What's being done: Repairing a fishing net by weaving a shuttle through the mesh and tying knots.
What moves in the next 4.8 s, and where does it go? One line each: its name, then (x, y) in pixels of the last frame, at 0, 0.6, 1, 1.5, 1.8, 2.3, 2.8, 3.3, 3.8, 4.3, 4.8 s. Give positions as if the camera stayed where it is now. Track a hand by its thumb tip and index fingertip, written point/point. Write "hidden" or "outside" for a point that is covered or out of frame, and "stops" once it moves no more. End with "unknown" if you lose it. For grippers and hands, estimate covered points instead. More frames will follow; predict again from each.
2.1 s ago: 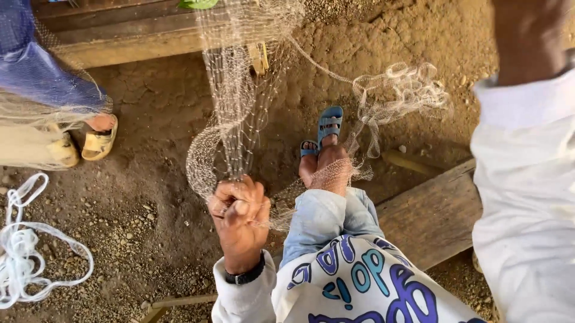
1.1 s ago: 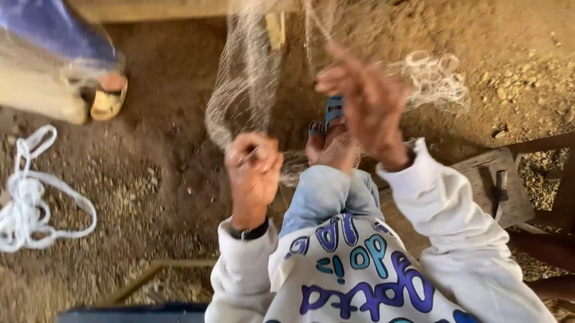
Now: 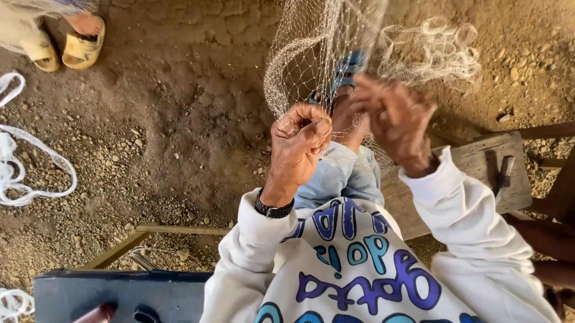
white mesh fishing net: (319, 63) (315, 59) (318, 63) (331, 64) (322, 61) (324, 63) (327, 60) (322, 52) (319, 47) (333, 49) (337, 54)
left hand: (324, 125)/(325, 123) (326, 118)/(326, 114) (330, 121)/(330, 120) (345, 123)/(346, 113) (340, 116)/(338, 104) (328, 112)/(339, 106) (331, 115)/(341, 118) (338, 101)/(335, 93) (345, 85)/(348, 87) (340, 83)/(338, 96) (335, 88)/(331, 103)
right hand: (386, 99)/(376, 74) (409, 32)/(389, 23) (417, 25)/(407, 36) (412, 73)/(402, 76) (368, 146)/(367, 139) (335, 174)/(332, 170) (361, 104)/(349, 92) (354, 96)/(348, 95) (356, 94)/(354, 96) (367, 82)/(352, 94) (362, 102)/(355, 107)

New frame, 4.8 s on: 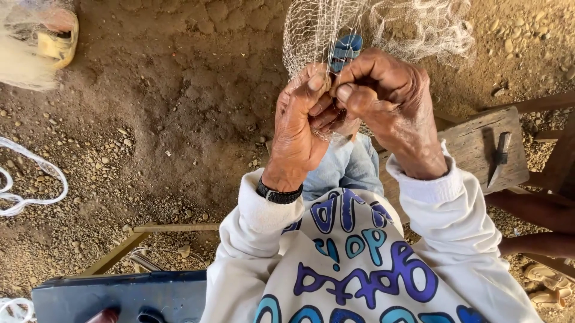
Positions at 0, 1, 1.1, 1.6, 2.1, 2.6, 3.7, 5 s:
white mesh fishing net: (322, 38) (302, 39) (309, 40) (315, 42) (297, 55) (322, 75) (317, 83) (315, 87)
left hand: (321, 78)/(318, 94) (322, 82)/(324, 93) (323, 80)/(324, 95) (322, 85)/(323, 97) (315, 105)/(324, 100) (334, 122)/(333, 113) (340, 129)/(335, 114) (349, 128)/(344, 117)
right hand: (353, 89)/(345, 94) (346, 80)/(341, 91) (343, 87)/(340, 89) (348, 100)/(335, 99) (374, 164)/(359, 145) (370, 179)/(360, 175) (360, 170)/(348, 170) (357, 195)/(347, 183)

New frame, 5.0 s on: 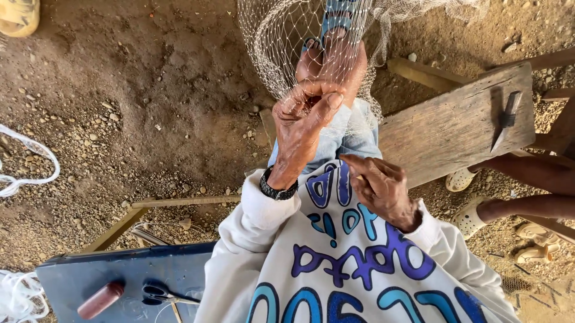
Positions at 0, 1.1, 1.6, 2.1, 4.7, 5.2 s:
white mesh fishing net: (304, 48) (304, 51) (303, 51) (296, 50) (278, 42) (273, 25)
left hand: (344, 98)/(338, 84) (314, 100)/(342, 83) (344, 103)/(339, 96) (343, 95)/(345, 98) (253, 93)/(327, 56) (318, 83)/(315, 88)
right hand: (354, 171)/(343, 158) (356, 164)/(340, 167) (342, 166)/(331, 165) (397, 156)/(382, 154) (290, 223)/(260, 213) (375, 29)/(358, 31)

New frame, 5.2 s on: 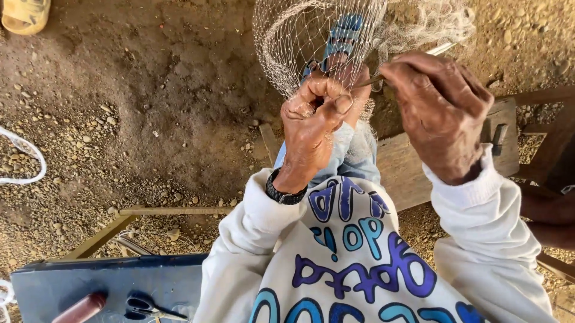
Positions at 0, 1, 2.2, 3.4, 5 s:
slim wooden netting shuttle: (404, 66) (339, 183) (407, 161) (380, 120) (362, 90)
left hand: (349, 100)/(343, 105) (308, 79)/(310, 87) (329, 81)/(340, 66) (340, 90)/(345, 84) (346, 98)/(348, 87)
right hand: (396, 57)/(386, 57) (389, 196)/(351, 185) (415, 154)/(399, 151) (375, 111)/(379, 115) (376, 85)/(375, 80)

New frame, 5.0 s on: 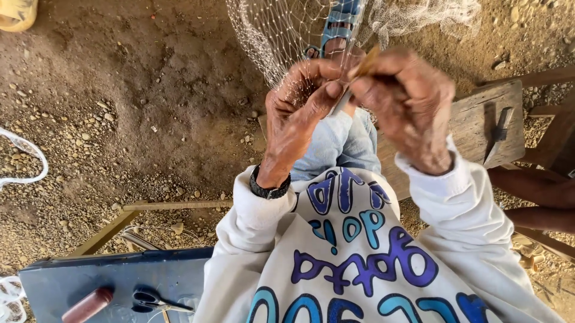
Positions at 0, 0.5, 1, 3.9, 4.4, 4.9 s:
white mesh fishing net: (292, 38) (289, 39) (295, 40) (275, 36) (289, 30) (295, 32)
slim wooden netting shuttle: (354, 81) hidden hidden (529, 44) (530, 224) (422, 135)
left hand: (337, 91)/(339, 79) (340, 91)/(341, 79) (362, 104)/(350, 84) (308, 86)/(313, 82) (326, 96)/(339, 95) (331, 95)/(344, 104)

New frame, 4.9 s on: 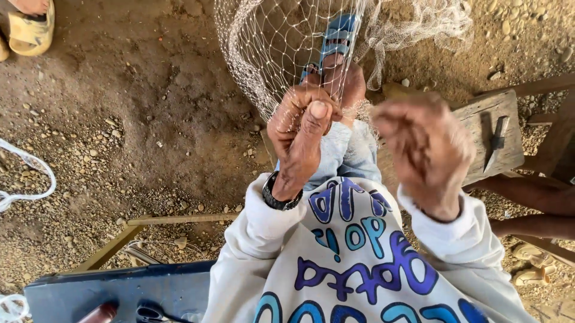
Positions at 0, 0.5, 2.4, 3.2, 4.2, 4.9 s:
white mesh fishing net: (287, 50) (293, 48) (296, 44) (285, 37) (287, 41) (293, 42)
slim wooden netting shuttle: (407, 140) (360, 102) hidden (425, 15) (353, 48) (331, 46)
left hand: (322, 105)/(335, 114) (323, 99)/(333, 110) (336, 102)/(340, 89) (312, 94)/(316, 85) (317, 95)/(321, 88) (317, 98)/(315, 90)
right hand: (385, 117)/(379, 116) (371, 110)/(371, 98) unknown

